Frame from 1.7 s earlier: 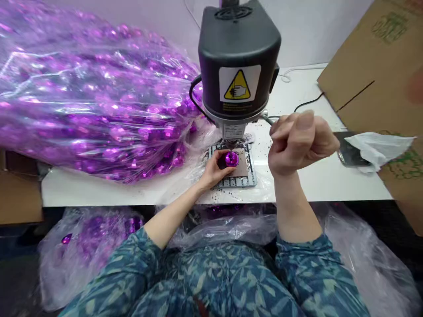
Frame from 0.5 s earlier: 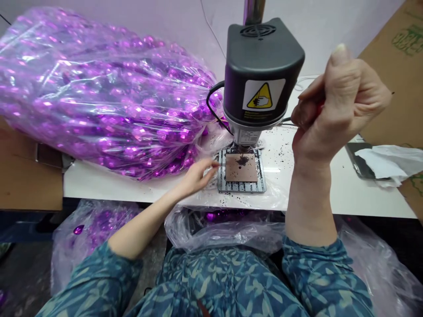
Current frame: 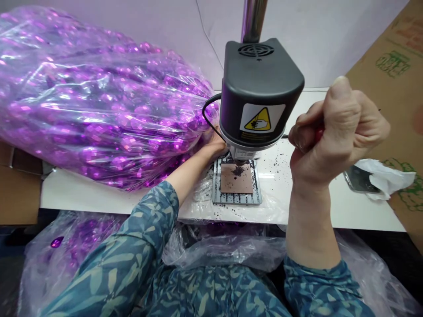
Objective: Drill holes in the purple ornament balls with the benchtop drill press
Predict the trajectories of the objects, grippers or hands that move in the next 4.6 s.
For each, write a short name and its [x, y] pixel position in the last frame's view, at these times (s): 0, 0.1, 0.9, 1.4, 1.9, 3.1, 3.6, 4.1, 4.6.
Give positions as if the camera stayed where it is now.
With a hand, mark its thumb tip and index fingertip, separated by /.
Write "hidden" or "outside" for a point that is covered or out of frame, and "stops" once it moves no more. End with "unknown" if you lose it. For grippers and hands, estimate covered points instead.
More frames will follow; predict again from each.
drill press feed lever with red grip: [301, 137] [301, 137] [298, 141] [301, 144] [296, 152] [299, 138] [299, 136] [300, 139] [297, 142]
purple ornament ball: hidden hidden [219, 167] [234, 172] [237, 175] [205, 239] hidden hidden hidden
right hand: [337, 79]/[299, 124] [336, 80]/[298, 123] [341, 85]/[296, 127] [358, 90]/[297, 130] [340, 118]/[295, 154] [338, 78]/[297, 121] [344, 76]/[295, 121] [342, 84]/[295, 128] [346, 90]/[295, 129]

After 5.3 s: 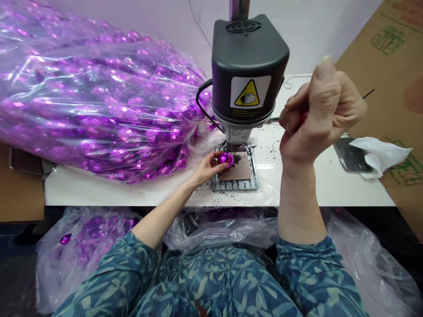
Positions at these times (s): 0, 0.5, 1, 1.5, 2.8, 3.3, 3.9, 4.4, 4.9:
drill press feed lever with red grip: [288, 119] [288, 119] [283, 129] [278, 136] [289, 110] [290, 107] [289, 111] [289, 114] [287, 116]
purple ornament ball: [226, 160] [234, 161] [235, 162] [235, 163] hidden hidden hidden hidden hidden
purple ornament ball: hidden hidden hidden hidden hidden hidden [210, 143] [210, 158] [216, 161]
left hand: [229, 164]/[225, 153] [238, 169]/[233, 155] [238, 170]/[234, 155] [239, 170]/[232, 156] [214, 138]/[219, 134] unknown
right hand: [337, 57]/[286, 110] [336, 58]/[285, 109] [313, 107]/[283, 139] [297, 141]/[276, 152] [322, 43]/[285, 93] [323, 44]/[287, 96] [323, 48]/[288, 98] [323, 49]/[287, 102] [327, 59]/[285, 104]

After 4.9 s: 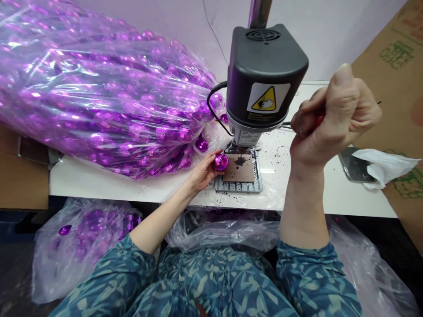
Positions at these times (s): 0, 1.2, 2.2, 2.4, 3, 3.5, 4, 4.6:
drill press feed lever with red grip: [300, 123] [303, 128] [288, 142] [286, 145] [302, 123] [303, 122] [300, 124] [300, 126]
purple ornament ball: [221, 162] [239, 164] [238, 165] [239, 165] [219, 205] hidden hidden hidden
purple ornament ball: [202, 145] [202, 145] [202, 145] [202, 145] [202, 145] [208, 141] [227, 156] [224, 164]
left hand: [218, 155]/[222, 151] [243, 172]/[239, 157] [244, 172]/[237, 158] [244, 172]/[237, 158] [229, 211]/[224, 197] [214, 147]/[212, 140] [222, 150]/[225, 151] [217, 155]/[230, 154]
right hand: [345, 72]/[299, 111] [351, 76]/[302, 123] [308, 150]/[282, 160] [299, 155]/[280, 167] [342, 65]/[298, 111] [345, 67]/[299, 110] [348, 72]/[301, 112] [346, 75]/[300, 114]

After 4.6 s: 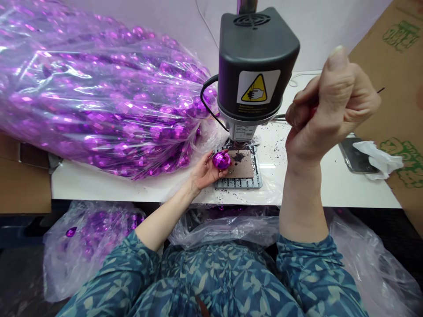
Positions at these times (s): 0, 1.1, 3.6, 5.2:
drill press feed lever with red grip: [295, 115] [293, 117] [320, 82] [298, 115]
purple ornament ball: [222, 160] [223, 165] [396, 289] [396, 289]
left hand: [214, 152]/[228, 150] [222, 172]/[224, 156] [231, 169]/[229, 167] unknown
right hand: [341, 55]/[295, 103] [340, 62]/[292, 109] [322, 78]/[280, 112] [336, 71]/[296, 115]

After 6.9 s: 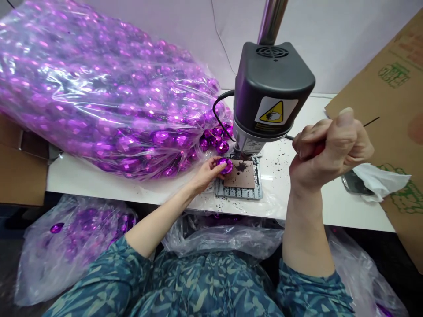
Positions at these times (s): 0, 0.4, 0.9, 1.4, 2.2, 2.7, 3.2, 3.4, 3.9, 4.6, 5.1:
drill press feed lever with red grip: [303, 144] [303, 145] [304, 144] [294, 150] [302, 139] [305, 131] [307, 129] [307, 130] [307, 132] [300, 147] [292, 152]
purple ornament ball: [225, 166] [233, 168] [241, 170] [240, 171] [241, 170] [214, 216] hidden hidden hidden hidden hidden
purple ornament ball: [223, 147] [223, 147] [223, 147] [223, 147] [223, 147] [223, 147] [225, 147] [226, 151] [237, 166] [241, 170] [240, 171]
left hand: [227, 164]/[226, 160] [235, 173]/[232, 160] [244, 178]/[241, 163] [245, 179]/[241, 163] [246, 178]/[239, 163] [223, 228]/[225, 207] [228, 151]/[230, 142] [227, 153]/[224, 145] [239, 171]/[236, 158] [245, 180]/[240, 163] [244, 181]/[240, 163]
right hand: [343, 112]/[312, 149] [346, 112]/[313, 147] [350, 112]/[305, 145] [334, 146]/[296, 165] [347, 92]/[303, 131] [348, 75]/[305, 115] [346, 77]/[305, 117] [345, 76]/[308, 117] [350, 82]/[306, 119] [342, 119]/[299, 149] [319, 153]/[294, 166]

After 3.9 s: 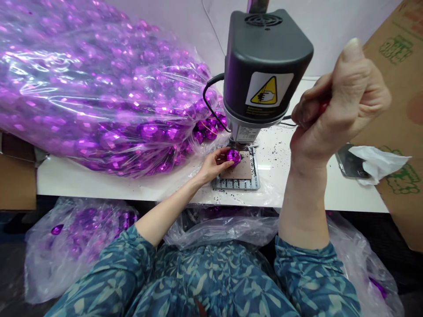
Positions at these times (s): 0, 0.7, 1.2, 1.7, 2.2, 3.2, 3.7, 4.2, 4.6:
drill press feed lever with red grip: [304, 114] [297, 131] [288, 137] [284, 141] [303, 116] [304, 118] [303, 121] [296, 131] [285, 141]
purple ornament ball: [233, 157] [237, 161] [237, 162] [237, 162] [218, 204] hidden hidden hidden hidden
purple ornament ball: hidden hidden hidden hidden hidden [231, 153] [237, 159] stops
left hand: [235, 162]/[232, 149] [242, 171]/[236, 154] [241, 171]/[236, 154] [241, 172]/[235, 155] [227, 214]/[224, 197] [230, 155]/[229, 145] [237, 164]/[233, 153] [239, 169]/[234, 155] [239, 169]/[235, 155]
right hand: [357, 44]/[303, 99] [345, 93]/[296, 134] [318, 136]/[291, 153] [299, 153]/[284, 165] [348, 49]/[305, 99] [357, 63]/[300, 110] [373, 61]/[303, 113] [336, 101]/[296, 143] [304, 151]/[284, 164]

